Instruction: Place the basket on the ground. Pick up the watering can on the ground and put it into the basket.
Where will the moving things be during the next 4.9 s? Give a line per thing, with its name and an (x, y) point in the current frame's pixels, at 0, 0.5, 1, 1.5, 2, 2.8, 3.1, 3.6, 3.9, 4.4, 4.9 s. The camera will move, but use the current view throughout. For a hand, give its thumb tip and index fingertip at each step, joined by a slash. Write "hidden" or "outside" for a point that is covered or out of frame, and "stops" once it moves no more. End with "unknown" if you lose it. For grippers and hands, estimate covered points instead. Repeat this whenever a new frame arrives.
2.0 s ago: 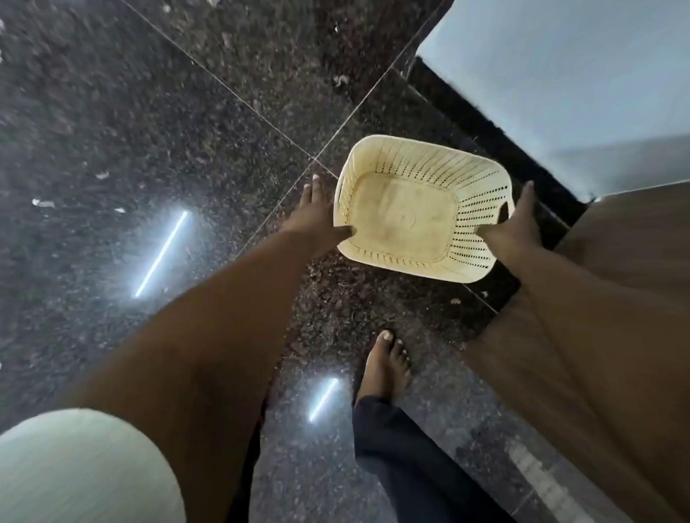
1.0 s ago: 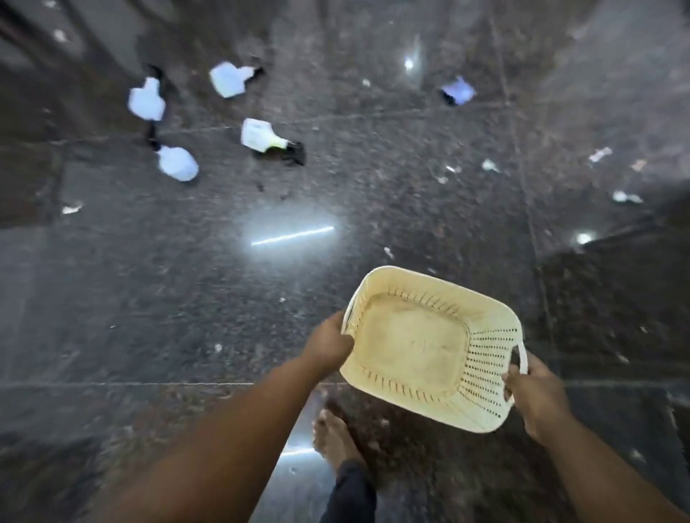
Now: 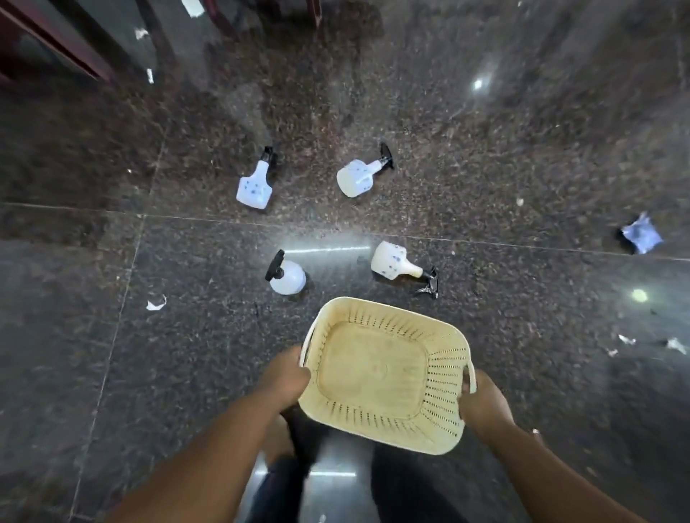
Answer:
cream plastic basket: (385, 374) (360, 327) (350, 321) stops
white spray bottle with black trigger: (286, 276) (286, 276) (286, 276) (286, 276) (285, 276) (268, 266) (290, 277) (344, 310) (354, 301) (354, 299) (351, 294)
white spray bottle with black trigger: (397, 263) (397, 263) (397, 263) (397, 263) (398, 264) (393, 266) (405, 290) (373, 320) stops
left hand: (303, 372)/(312, 360) (299, 305)/(302, 312) (296, 297)/(294, 302) (286, 267)/(273, 256) (285, 272)/(287, 270) (268, 261)/(268, 259) (278, 285)/(282, 272) (346, 307)/(341, 305) (351, 301)/(350, 301) (351, 295)/(350, 298) (356, 305)/(354, 302)
right hand: (459, 393)/(449, 389) (414, 361)/(409, 361) (396, 345)/(398, 349) (424, 299)/(426, 305) (420, 284)/(438, 291) (411, 270)/(411, 276) (423, 307)/(423, 327) (382, 326)/(383, 334) (385, 320)/(384, 323) (385, 323)/(388, 319) (380, 330)/(388, 329)

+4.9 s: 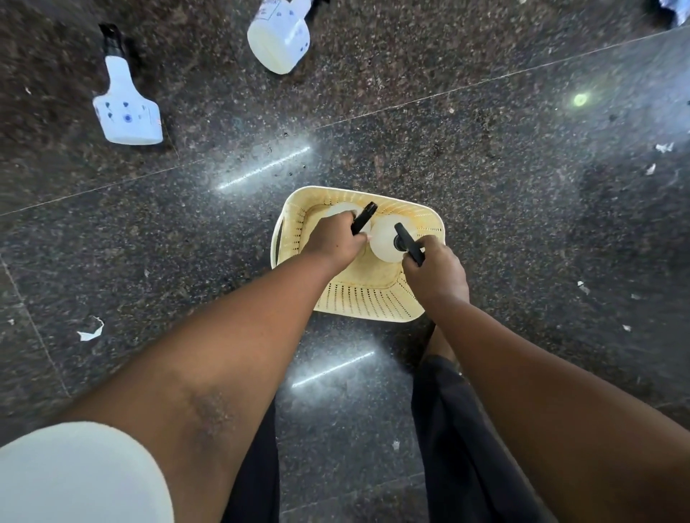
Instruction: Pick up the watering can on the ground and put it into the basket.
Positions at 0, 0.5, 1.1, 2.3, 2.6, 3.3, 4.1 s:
white spray bottle with black trigger: (127, 111) (127, 111) (125, 92) (199, 186) (206, 194) (288, 295) (314, 260)
white spray bottle with black trigger: (280, 33) (280, 33) (277, 31) (239, 147) (241, 165) (371, 256) (363, 282)
left hand: (366, 235)/(360, 232) (246, 165)/(245, 163) (142, 106)/(123, 87) (188, 160)/(184, 154) (198, 163)/(191, 160) (288, 292)/(276, 269) (315, 269)/(315, 256)
right hand: (409, 255)/(416, 248) (371, 166)/(395, 162) (257, 48)/(285, 9) (225, 107)/(255, 119) (216, 139)/(226, 146) (380, 285)/(397, 251) (368, 305)/(359, 282)

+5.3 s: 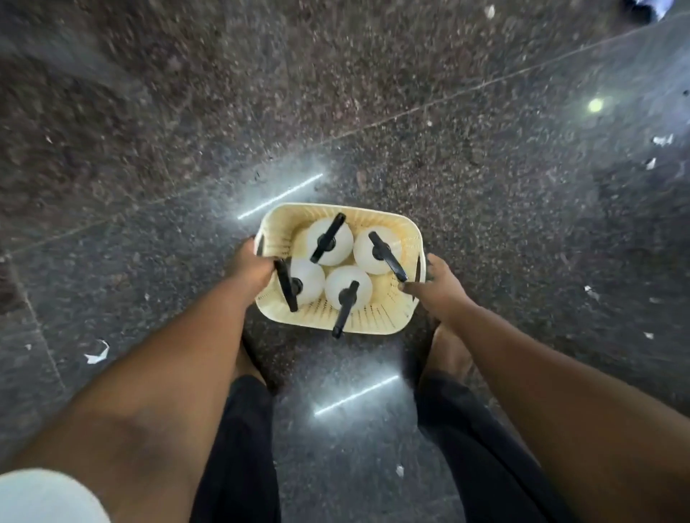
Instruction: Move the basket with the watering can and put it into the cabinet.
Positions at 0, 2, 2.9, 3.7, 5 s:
cream plastic basket: (340, 269) outside outside outside outside
white spray bottle with black trigger: (329, 240) outside outside outside outside
white spray bottle with black trigger: (377, 250) outside outside outside outside
white spray bottle with black trigger: (302, 281) outside outside outside outside
white spray bottle with black trigger: (348, 290) outside outside outside outside
left hand: (277, 260)/(265, 243) outside outside outside outside
right hand: (399, 289)/(418, 261) outside outside outside outside

